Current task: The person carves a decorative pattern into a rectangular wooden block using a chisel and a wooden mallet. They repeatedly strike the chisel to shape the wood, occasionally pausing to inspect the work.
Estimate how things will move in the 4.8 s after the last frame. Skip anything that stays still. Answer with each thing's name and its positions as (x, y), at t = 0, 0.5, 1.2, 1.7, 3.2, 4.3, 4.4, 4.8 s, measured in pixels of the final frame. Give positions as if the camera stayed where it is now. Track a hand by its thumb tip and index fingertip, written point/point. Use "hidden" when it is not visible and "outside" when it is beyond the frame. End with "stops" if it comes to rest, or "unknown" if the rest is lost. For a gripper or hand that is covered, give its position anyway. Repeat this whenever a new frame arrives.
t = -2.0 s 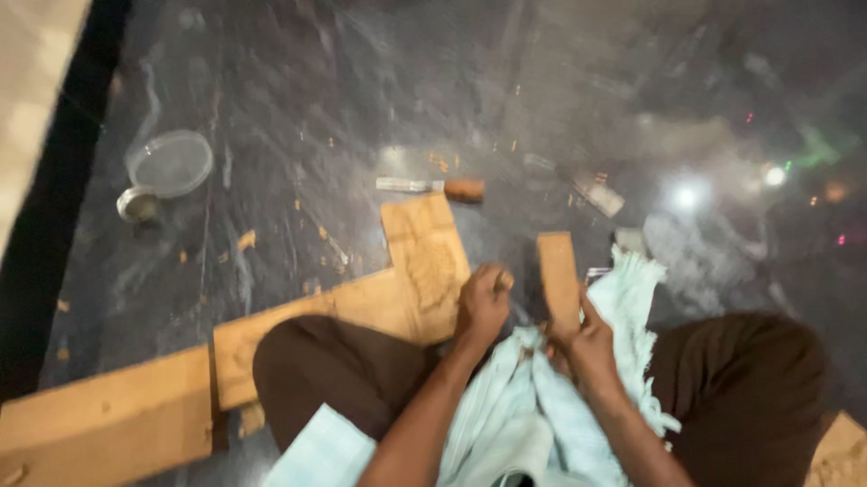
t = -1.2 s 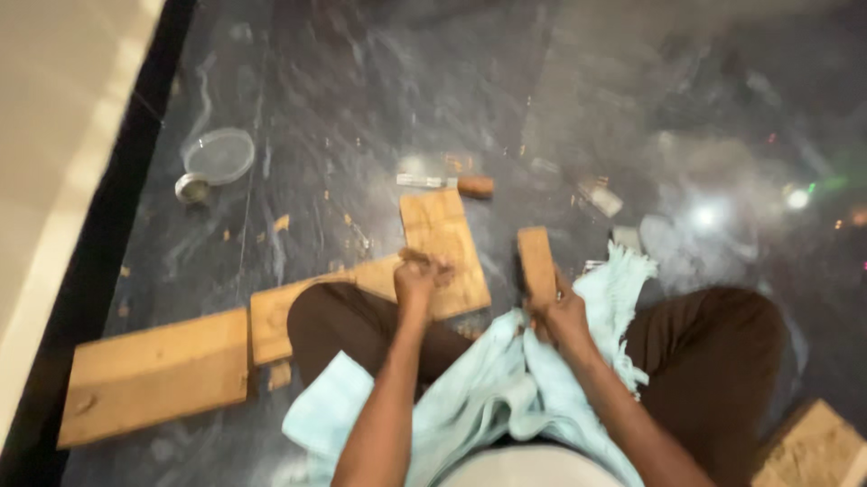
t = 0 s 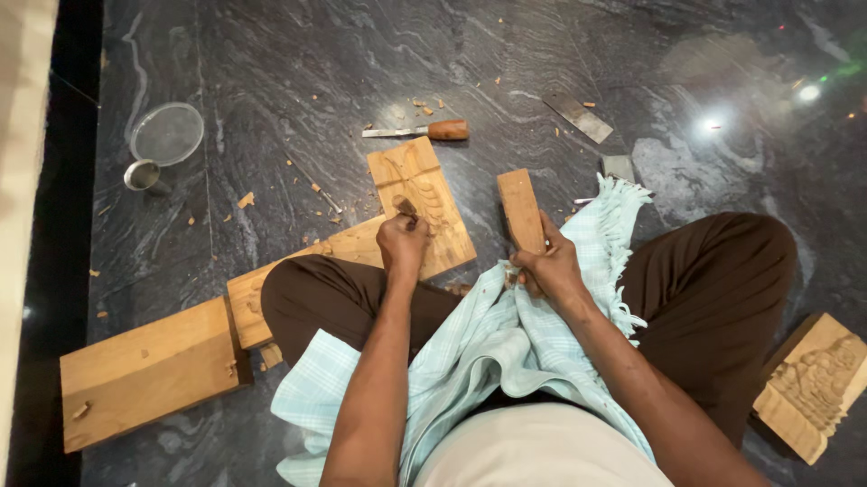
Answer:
wooden bar mallet: (522, 215) (453, 193) (530, 198) (500, 209) (478, 195) (488, 195) stops
small dark-handled carving chisel: (409, 215) (418, 220) (365, 209) (398, 211) (379, 207) (396, 218) (399, 221) (386, 225)
left hand: (426, 219)/(422, 226) (428, 220)/(422, 213) (394, 207)/(394, 206) (416, 220)/(416, 217) (400, 211)/(399, 211) (411, 221)/(405, 225) (409, 221)/(403, 227) (405, 225)/(408, 231)
right hand: (515, 259)/(533, 209) (475, 250)/(470, 187) (526, 247)/(554, 190) (507, 258)/(526, 199) (492, 249)/(505, 183) (501, 246)/(516, 187) stops

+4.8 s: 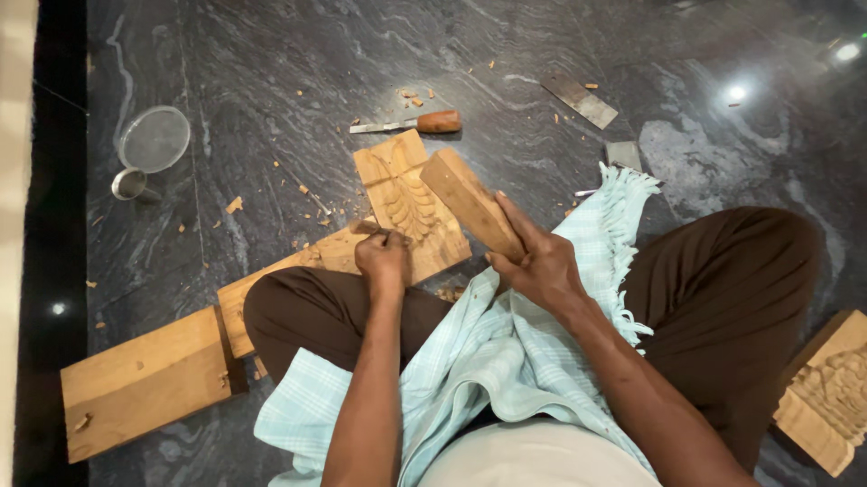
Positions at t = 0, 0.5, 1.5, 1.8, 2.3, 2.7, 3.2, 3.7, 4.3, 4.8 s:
wooden bar mallet: (474, 206) (472, 209) (469, 213) (469, 215) (421, 173) (331, 179) (368, 198) (353, 175) (376, 152) (394, 160)
right hand: (489, 260)/(503, 194) (490, 262)/(502, 196) (488, 265)/(500, 199) (489, 266)/(499, 202) (451, 237)/(454, 161) (400, 211)/(354, 154) (415, 198)/(366, 159) (408, 204)/(370, 151) (427, 193)/(407, 132) (446, 203)/(427, 139)

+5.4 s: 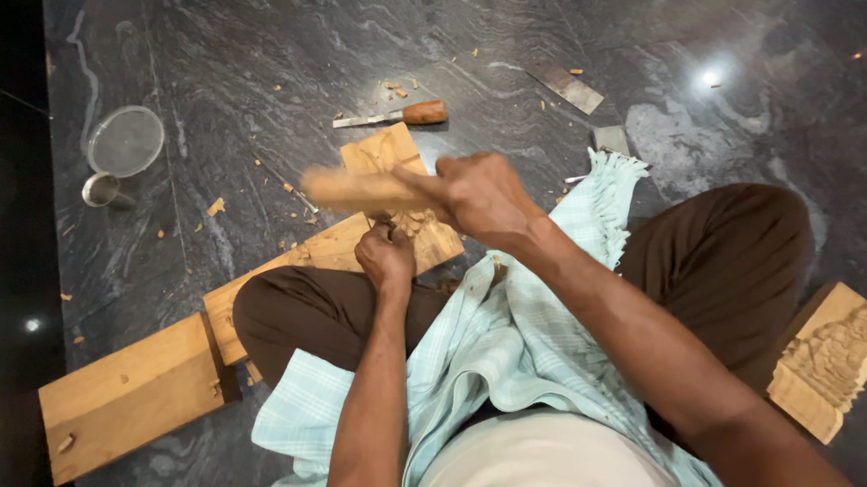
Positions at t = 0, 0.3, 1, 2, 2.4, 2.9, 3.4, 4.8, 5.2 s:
wooden bar mallet: (377, 191) (371, 150) (462, 145) (476, 144) (433, 196) (430, 196) (482, 149) (454, 177) (455, 174)
small dark-handled carving chisel: (386, 226) (387, 225) (362, 223) (400, 225) (419, 231) (418, 233) (386, 223) (412, 220) (409, 220)
left hand: (399, 229)/(393, 229) (401, 230)/(396, 232) (393, 219)/(395, 221) (418, 229)/(411, 235) (428, 225)/(424, 219) (427, 230)/(422, 227) (407, 227)/(409, 231) (427, 229)/(422, 228) (427, 229)/(422, 228)
right hand: (430, 203)/(392, 157) (426, 200)/(406, 145) (479, 207)/(500, 136) (492, 205)/(515, 136) (487, 219)/(464, 172) (484, 226)/(463, 174) (509, 201)/(520, 136) (493, 221)/(484, 164) (495, 220)/(489, 158)

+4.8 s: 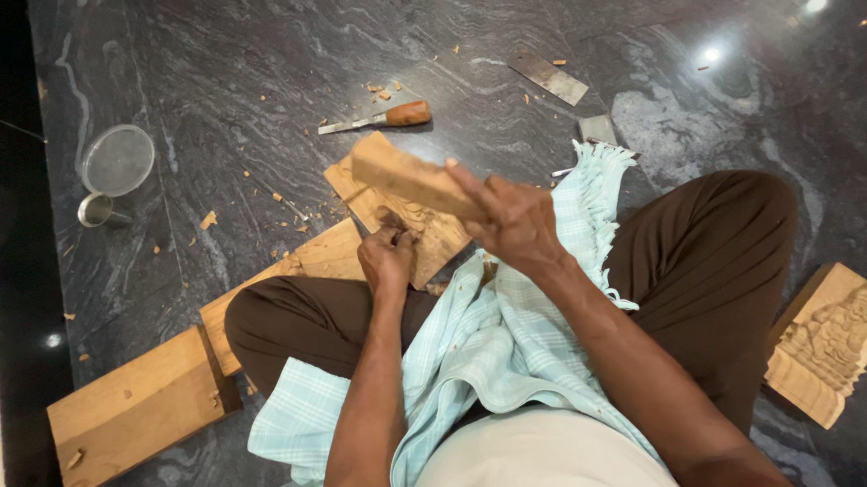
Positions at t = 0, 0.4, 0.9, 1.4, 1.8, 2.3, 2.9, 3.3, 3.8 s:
wooden bar mallet: (423, 181) (422, 178) (403, 205) (455, 149) (445, 154) (434, 169) (460, 151) (463, 148) (457, 156)
small dark-handled carving chisel: (394, 225) (392, 225) (400, 234) (358, 217) (399, 227) (377, 226) (389, 221) (382, 207) (391, 204)
left hand: (410, 232)/(405, 232) (409, 232)/(404, 231) (409, 232)/(411, 224) (388, 221)/(387, 219) (415, 231)/(406, 231) (406, 226)/(408, 224) (405, 218)/(415, 230) (405, 215)/(408, 209) (411, 215)/(413, 213)
right hand: (466, 222)/(450, 167) (468, 221)/(452, 161) (460, 224)/(429, 185) (485, 205)/(492, 135) (479, 206)/(481, 140) (473, 220)/(465, 155) (493, 202)/(496, 134) (495, 200)/(501, 132) (489, 208)/(492, 140)

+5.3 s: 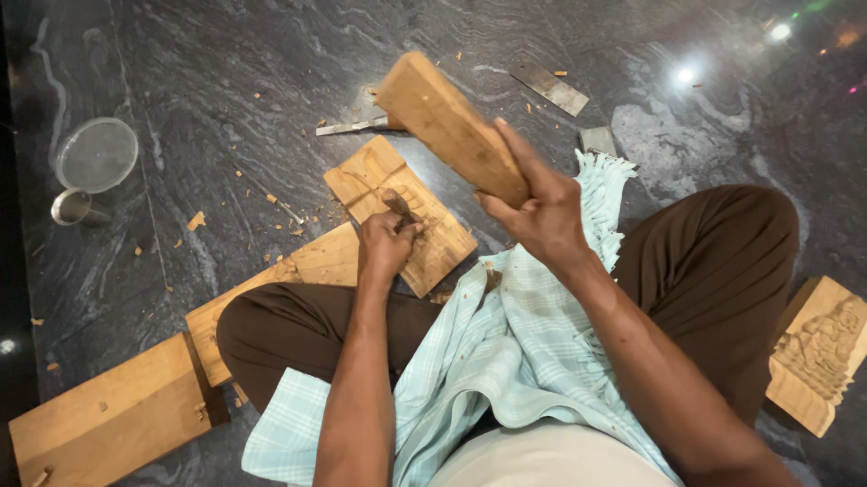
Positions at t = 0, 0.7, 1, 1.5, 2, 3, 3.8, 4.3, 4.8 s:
wooden bar mallet: (455, 130) (413, 190) (440, 167) (469, 163) (468, 164) (405, 160) (466, 149) (470, 159) (470, 161)
right hand: (477, 202)/(498, 124) (464, 210)/(444, 158) (481, 208)/(477, 145) (499, 214)/(510, 149) (497, 215)/(507, 151) (456, 181)/(432, 137) (498, 205)/(508, 138) (502, 211)/(512, 146) (500, 212)/(510, 148)

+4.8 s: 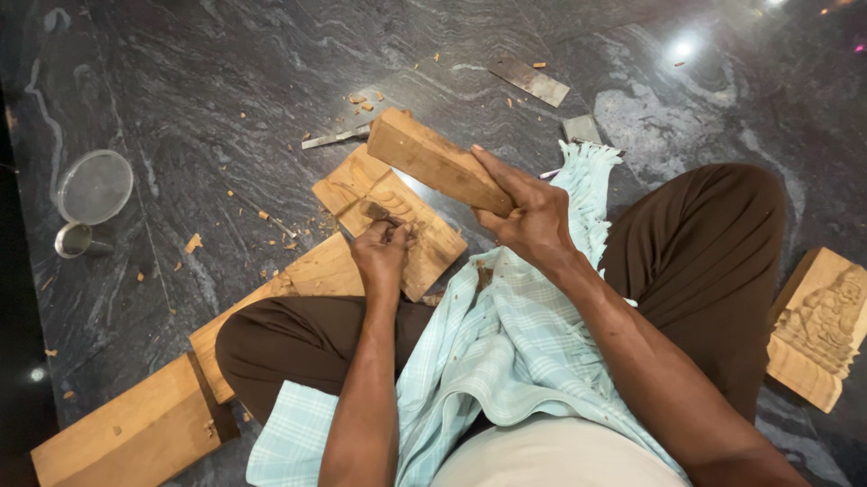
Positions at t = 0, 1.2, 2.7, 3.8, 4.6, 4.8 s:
wooden bar mallet: (442, 164) (414, 195) (423, 167) (437, 162) (424, 172) (420, 174)
small dark-handled carving chisel: (386, 219) (402, 228) (393, 214) (392, 217) (399, 214) (402, 216)
right hand: (478, 212)/(479, 148) (465, 227)/(445, 174) (467, 213)/(465, 149) (475, 212)/(474, 147) (467, 216)/(462, 155) (468, 219)/(459, 160)

